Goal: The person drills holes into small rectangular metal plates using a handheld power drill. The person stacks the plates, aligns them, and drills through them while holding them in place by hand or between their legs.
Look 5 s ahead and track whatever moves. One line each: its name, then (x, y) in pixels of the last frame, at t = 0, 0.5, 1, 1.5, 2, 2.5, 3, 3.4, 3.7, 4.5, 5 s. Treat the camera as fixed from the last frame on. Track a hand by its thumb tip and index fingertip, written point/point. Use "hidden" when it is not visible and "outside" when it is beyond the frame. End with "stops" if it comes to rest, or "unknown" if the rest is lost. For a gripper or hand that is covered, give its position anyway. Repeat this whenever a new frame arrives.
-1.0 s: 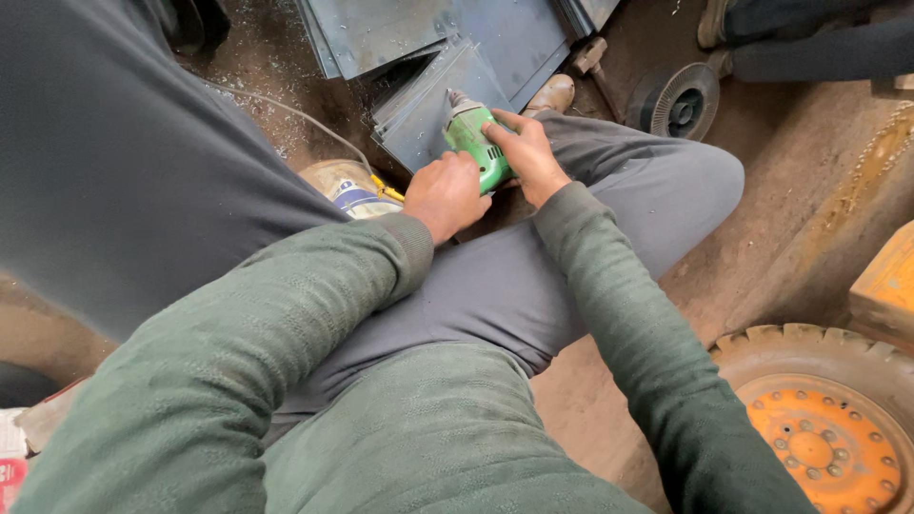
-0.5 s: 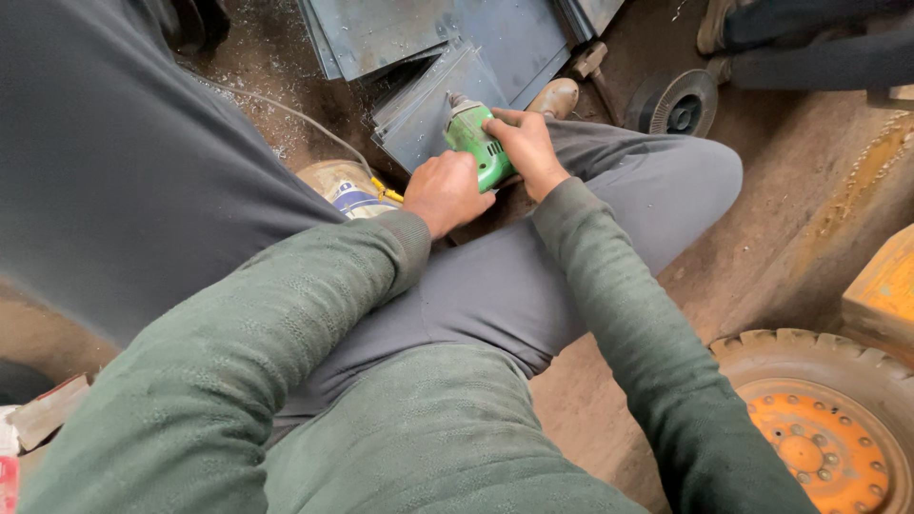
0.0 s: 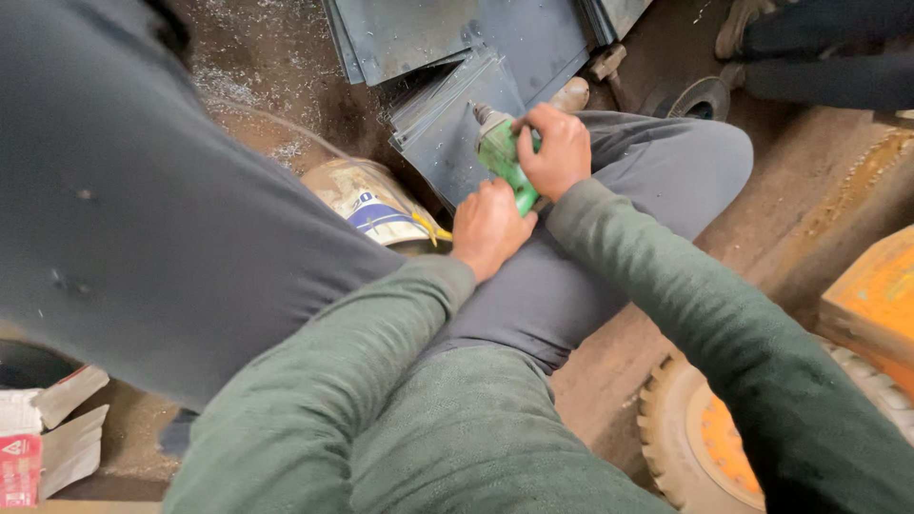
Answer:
green power drill: (506, 153) (507, 141) (510, 135) (507, 134) (509, 137) (509, 137) (518, 130) (510, 133) (513, 152) (495, 159) (495, 157)
left hand: (531, 214)/(503, 200) (542, 205)/(512, 190) (550, 208)/(516, 198) (546, 208)/(517, 201) (551, 208)/(519, 200) (551, 206)/(519, 199) (547, 202)/(517, 188) (526, 200)/(503, 184) (526, 214)/(499, 191) (508, 221)/(481, 201) (510, 221)/(482, 200)
right hand: (522, 130)/(519, 131) (525, 137)/(515, 120) (534, 134)/(521, 113) (535, 137)/(521, 113) (534, 135)/(521, 116) (533, 133)/(521, 115) (531, 127)/(529, 115) (535, 115)/(530, 117) (527, 133)/(528, 121) (500, 149)/(501, 128) (501, 149)/(502, 127)

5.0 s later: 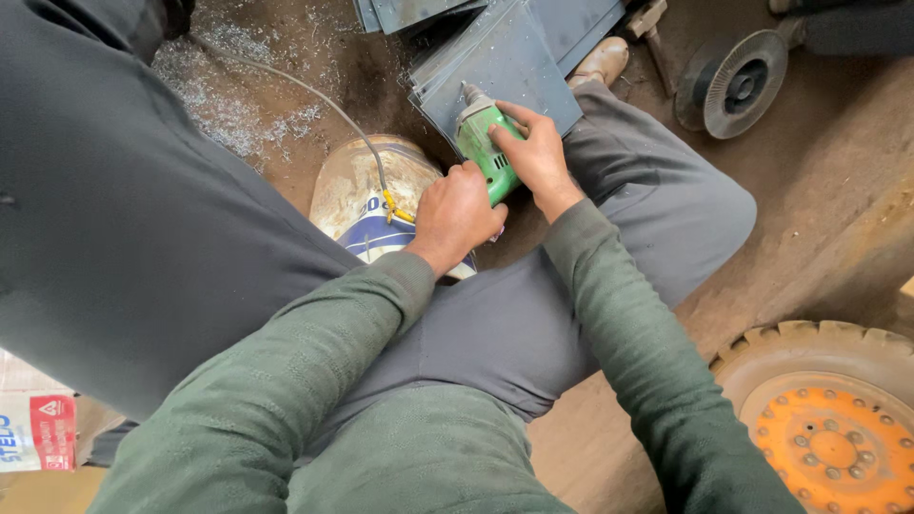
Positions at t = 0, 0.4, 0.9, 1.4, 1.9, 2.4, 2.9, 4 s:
green power drill: (486, 140) (483, 141) (473, 137) (467, 138) (472, 136) (473, 132) (477, 134) (464, 130)
left hand: (499, 210)/(471, 187) (498, 205)/(470, 188) (501, 200)/(479, 194) (495, 208)/(476, 140) (512, 216)/(490, 189) (513, 216)/(491, 186) (515, 216)/(492, 184) (496, 203)/(476, 167)
right hand: (493, 130)/(497, 104) (492, 127)/(497, 103) (498, 109)/(494, 107) (499, 124)/(495, 129) (493, 135)/(494, 138) (495, 137)/(496, 136) (496, 136)/(497, 137) (487, 120)/(491, 130)

